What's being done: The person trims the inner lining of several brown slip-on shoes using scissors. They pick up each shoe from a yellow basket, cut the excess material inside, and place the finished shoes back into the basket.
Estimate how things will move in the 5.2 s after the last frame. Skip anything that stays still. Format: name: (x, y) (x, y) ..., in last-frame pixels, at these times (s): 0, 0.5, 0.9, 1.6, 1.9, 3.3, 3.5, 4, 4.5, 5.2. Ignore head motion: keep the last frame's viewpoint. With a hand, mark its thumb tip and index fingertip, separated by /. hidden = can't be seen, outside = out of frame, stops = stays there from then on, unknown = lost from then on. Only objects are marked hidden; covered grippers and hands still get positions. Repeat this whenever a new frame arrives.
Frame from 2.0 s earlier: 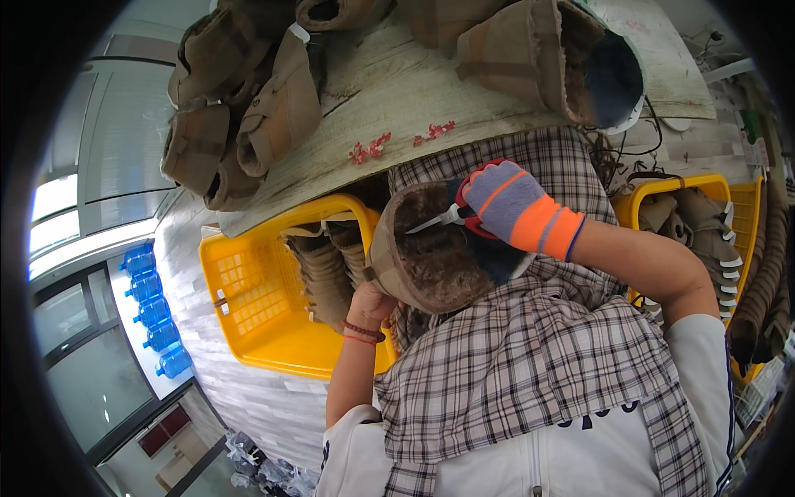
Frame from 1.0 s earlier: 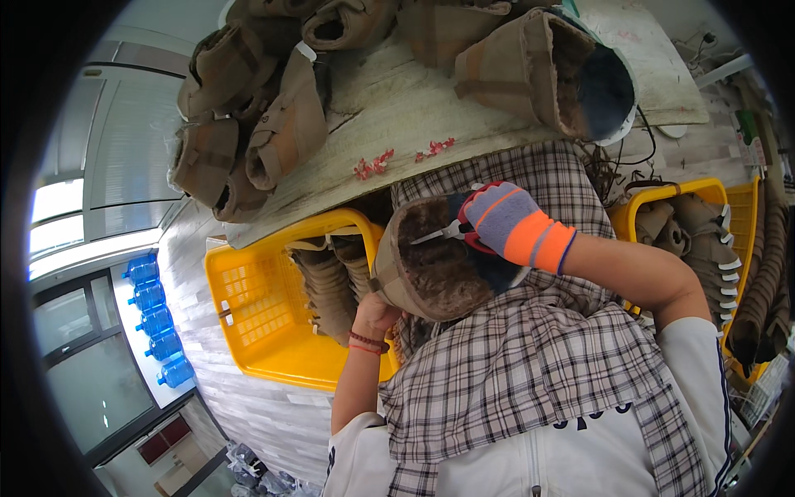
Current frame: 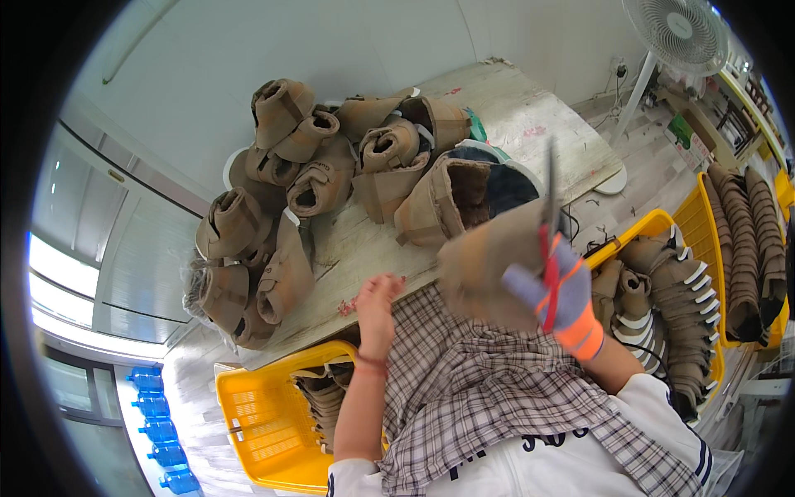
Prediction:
red-handled scissors: (549, 236) (478, 171) (505, 197) (437, 303) (407, 338) (392, 357) (390, 351) (382, 351) (408, 327) (505, 191)
stack of nested brown shoe uppers: (453, 199) (433, 220) (429, 220) (429, 220) (429, 220) (429, 220) (429, 220) (429, 220) (429, 220) (420, 219)
brown fur-lined shoe upper: (499, 263) (481, 199) (476, 200) (461, 202) stops
brown fur-lined shoe upper: (286, 273) (286, 273) (286, 273) (325, 340) (369, 358) (372, 353) (371, 352) (370, 353) (371, 348) (511, 188)
left hand: (385, 282)/(389, 273) (387, 233)/(398, 222) (308, 305)/(297, 307) (259, 379)/(270, 365) (303, 377)/(317, 370) (307, 373)/(322, 362) (306, 377)/(320, 361) (306, 375)/(320, 359) (301, 374)/(317, 363) (374, 243)/(387, 234)
right hand: (504, 271)/(517, 242) (451, 208)/(454, 186) (494, 207)/(493, 198) (452, 317)/(448, 294) (431, 333)/(422, 320) (427, 358)/(423, 346) (423, 351)/(420, 342) (403, 346)/(406, 338) (423, 337)/(420, 314) (490, 202)/(495, 178)

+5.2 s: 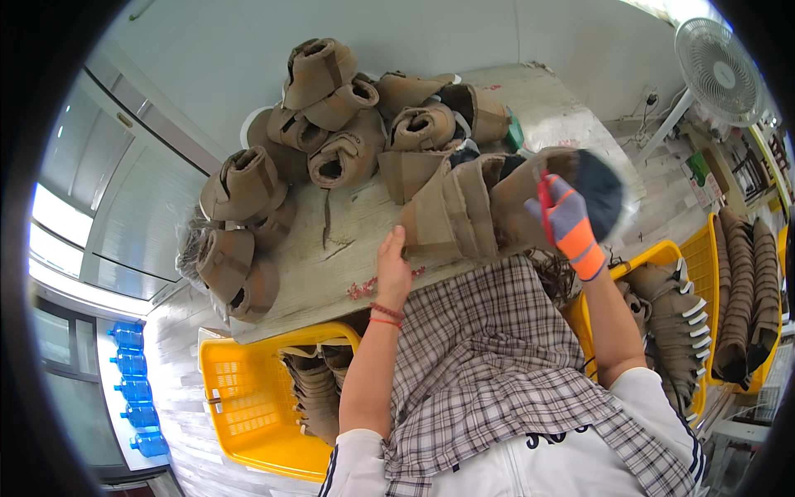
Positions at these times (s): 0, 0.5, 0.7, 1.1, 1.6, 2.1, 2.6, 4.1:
red-handled scissors: (545, 199) (536, 186) (582, 187) (592, 212) (458, 298) (405, 340) (404, 342) (396, 300)
stack of nested brown shoe uppers: (453, 211) (469, 209) stops
brown fur-lined shoe upper: (556, 199) (523, 193) (532, 193) stops
brown fur-lined shoe upper: (225, 258) (225, 258) (225, 258) (185, 246) (347, 317) (381, 328) (386, 329) (396, 332)
left hand: (399, 227)/(413, 220) (381, 238)/(378, 233) (286, 296)/(273, 302) (165, 265)/(159, 262) (282, 367)/(290, 346) (326, 367)/(333, 351) (328, 367)/(336, 351) (335, 363)/(344, 347)
right hand: (529, 207)/(536, 184) (525, 187)/(521, 181) (573, 194)/(561, 188) (581, 224)/(568, 204) (479, 312)/(478, 288) (428, 341)/(433, 331) (440, 343)/(435, 336) (417, 298)/(422, 289)

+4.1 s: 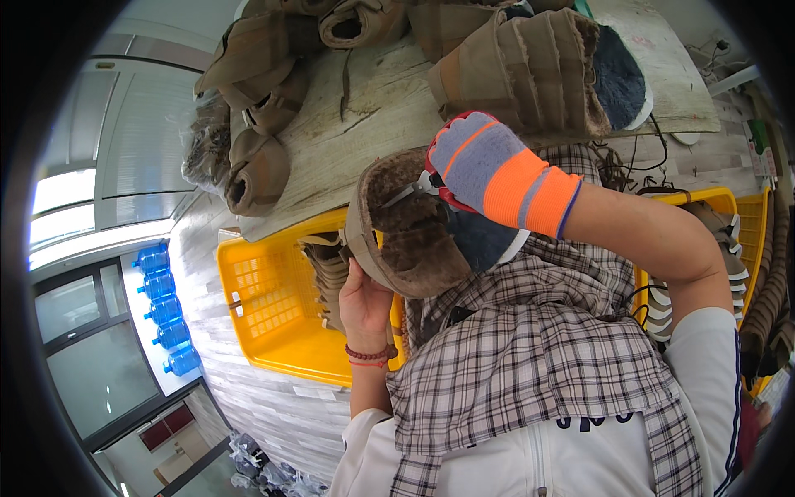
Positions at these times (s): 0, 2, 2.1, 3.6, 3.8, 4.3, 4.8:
red-handled scissors: (425, 184) (608, 49) (615, 64) (454, 232) (453, 233) (461, 233) (462, 244)
brown fur-lined shoe upper: (425, 224) (604, 79) (606, 78) (621, 80) stops
brown fur-lined shoe upper: (256, 174) (256, 174) (256, 174) (432, 237) (433, 239) (429, 236) (431, 232)
left hand: (349, 263)/(361, 243) (417, 83)/(424, 83) (404, 90)/(407, 88) (367, 271)/(375, 251) (368, 270)/(375, 250) (363, 270)/(373, 250) (361, 267)/(373, 247)
right hand: (453, 182)/(460, 171) (586, 65)/(583, 67) (599, 68)/(592, 71) (478, 239)/(480, 222) (476, 239)/(478, 221) (484, 242)/(486, 219) (483, 250)/(496, 236)

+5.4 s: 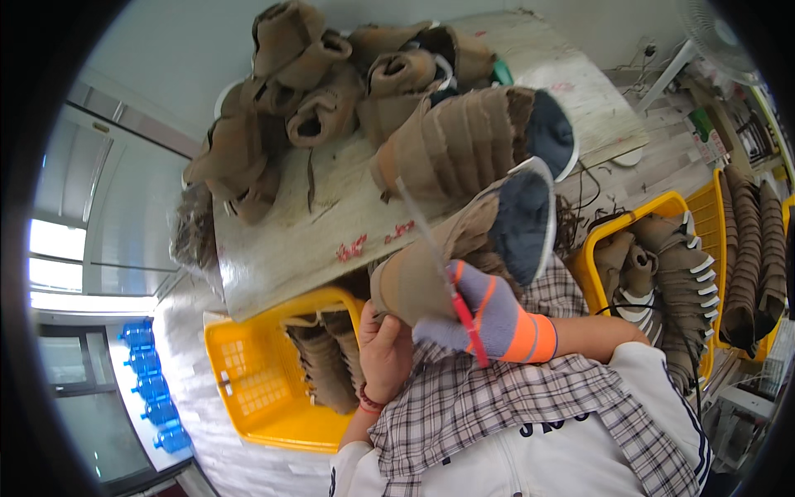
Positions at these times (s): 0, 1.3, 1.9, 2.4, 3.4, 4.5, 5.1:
red-handled scissors: (452, 288) (580, 134) (554, 181) (405, 287) (397, 300) (401, 292) (401, 292)
brown fur-lined shoe upper: (457, 255) (558, 128) stops
brown fur-lined shoe upper: (229, 154) (229, 154) (198, 256) (375, 299) (383, 304) stops
left hand: (388, 319)/(390, 293) (231, 145)/(208, 130) (175, 338)/(168, 316) (330, 356)/(330, 337) (343, 349)/(341, 327) stops
right hand: (427, 332)/(434, 279) (572, 141)/(557, 137) (540, 198)/(528, 172) (428, 286)/(423, 267) (419, 300)/(419, 283) (428, 297)/(424, 276) (423, 293)/(423, 275)

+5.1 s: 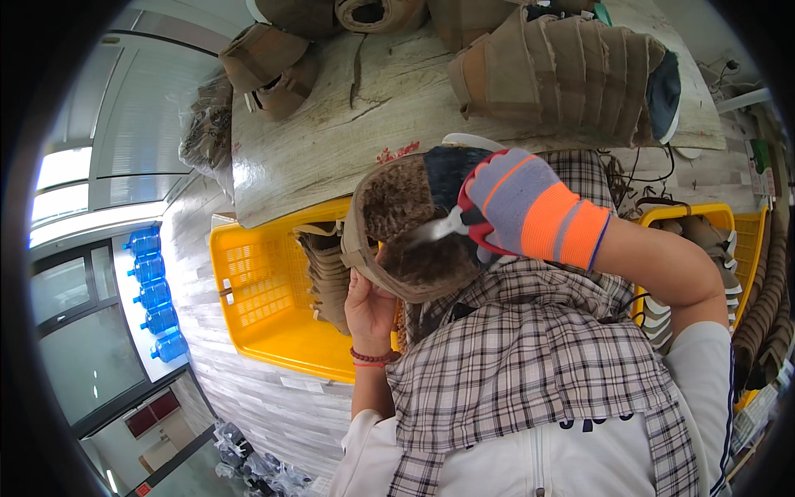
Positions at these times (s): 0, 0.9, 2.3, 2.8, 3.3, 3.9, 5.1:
red-handled scissors: (453, 221) (464, 185) (628, 67) (644, 103) (653, 124) (483, 207) (431, 211)
stack of nested brown shoe uppers: (562, 80) (562, 80) (526, 76) (531, 80) stops
brown fur-lined shoe upper: (417, 226) (429, 225) (629, 85) (641, 90) stops
brown fur-lined shoe upper: (379, 15) (379, 15) (379, 15) (379, 15) (264, 39) (395, 217) (406, 233)
left hand: (361, 275)/(362, 246) (361, 277)/(368, 252) (417, 83)/(429, 78) (366, 31)/(360, 23) (164, 98)/(179, 75) (301, 279)/(318, 250) (322, 278)/(338, 249)
right hand: (481, 228)/(485, 206) (485, 197)/(488, 170) (596, 66)/(602, 60) (633, 103)/(624, 94) (644, 128)/(639, 122) (515, 217)/(510, 187) (460, 210)/(465, 183)

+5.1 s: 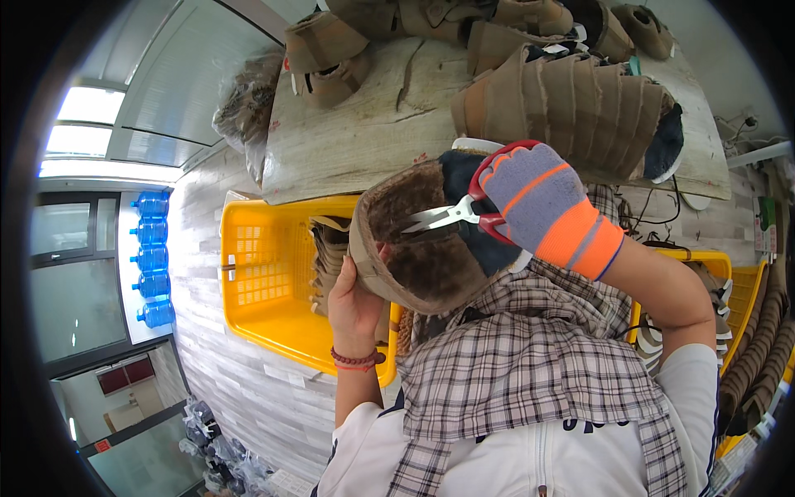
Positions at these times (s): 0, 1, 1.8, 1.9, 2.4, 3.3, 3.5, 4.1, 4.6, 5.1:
red-handled scissors: (463, 211) (462, 202) (469, 199) (472, 199) (472, 199) (717, 243) (709, 177) (694, 134) (445, 85) (579, 119)
stack of nested brown shoe uppers: (565, 114) (565, 114) (565, 114) (565, 114) (565, 114) (565, 114) (565, 114) (573, 128) (394, 124) (417, 105)
brown fur-lined shoe upper: (429, 234) (446, 240) (451, 244) (452, 244) (456, 244) (668, 213) (712, 199) (691, 163) (497, 105) (484, 110)
left hand: (345, 258)/(364, 236) (355, 256)/(376, 235) (361, 254)/(384, 234) (360, 254)/(384, 234) (365, 253)/(389, 233) (509, 172)/(523, 155) (429, 142)/(433, 132) (443, 128)/(457, 113) (277, 197)/(285, 184) (304, 98)/(293, 84)
right hand: (488, 215)/(497, 192) (489, 206)/(494, 182) (495, 206)/(506, 178) (499, 205)/(509, 178) (498, 205)/(506, 182) (670, 231)/(690, 206) (690, 168)/(703, 160) (663, 147)/(652, 112) (420, 129)/(420, 109) (562, 111)/(555, 114)

